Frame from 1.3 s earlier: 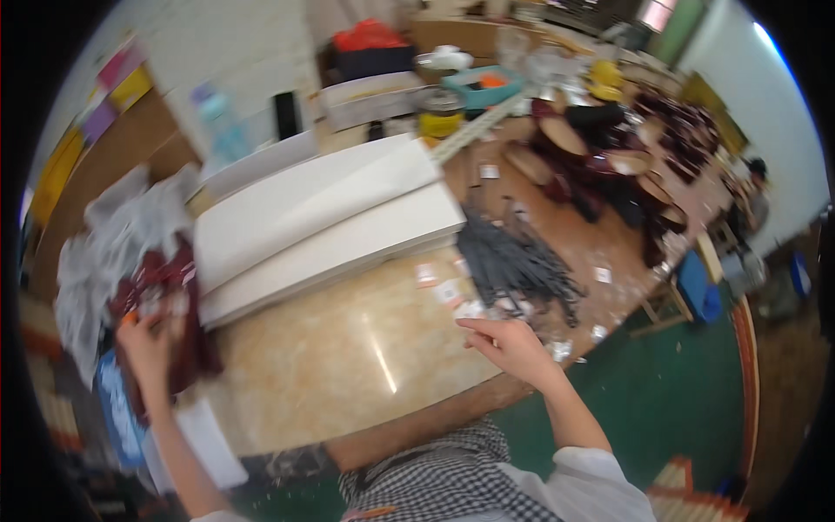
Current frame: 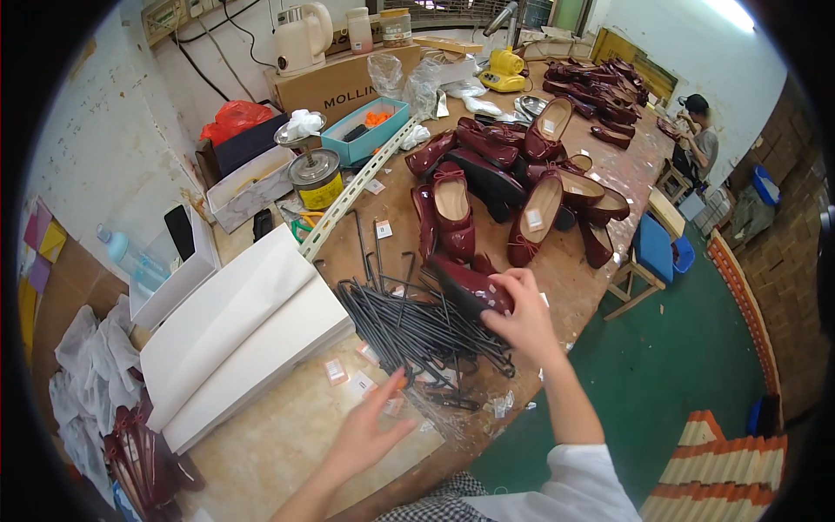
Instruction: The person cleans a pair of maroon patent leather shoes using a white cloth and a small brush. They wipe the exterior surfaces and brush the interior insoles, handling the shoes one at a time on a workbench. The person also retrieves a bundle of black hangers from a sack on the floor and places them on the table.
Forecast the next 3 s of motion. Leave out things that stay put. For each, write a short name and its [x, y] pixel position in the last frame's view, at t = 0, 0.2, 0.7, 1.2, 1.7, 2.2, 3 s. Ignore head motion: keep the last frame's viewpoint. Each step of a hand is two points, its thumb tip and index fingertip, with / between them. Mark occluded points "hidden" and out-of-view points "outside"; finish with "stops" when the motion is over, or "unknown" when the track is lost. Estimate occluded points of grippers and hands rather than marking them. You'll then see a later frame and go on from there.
maroon patent leather shoe: [483, 274] [372, 354] [237, 491] [260, 485] [248, 501] stops
maroon patent leather shoe: [465, 287] [421, 346] [318, 460] stops
maroon patent leather shoe with label: [535, 218] [535, 218] [523, 212] [345, 442] [310, 444] stops
white tissue paper sheet: [224, 313] [224, 313] [224, 313] [224, 313] [234, 330] [224, 338] [377, 365]
left hand: [406, 415]/[402, 388] [375, 392]/[383, 379] [296, 482]/[271, 463] [281, 505]/[266, 488] [219, 366]/[207, 352] [220, 367]/[211, 354] [327, 437]/[316, 419]
right hand: [483, 321]/[488, 281] [434, 407]/[417, 377] [540, 240]/[547, 236] [355, 442]/[346, 417] [361, 469]/[339, 444] [343, 463]/[335, 414] [345, 409]/[339, 385]

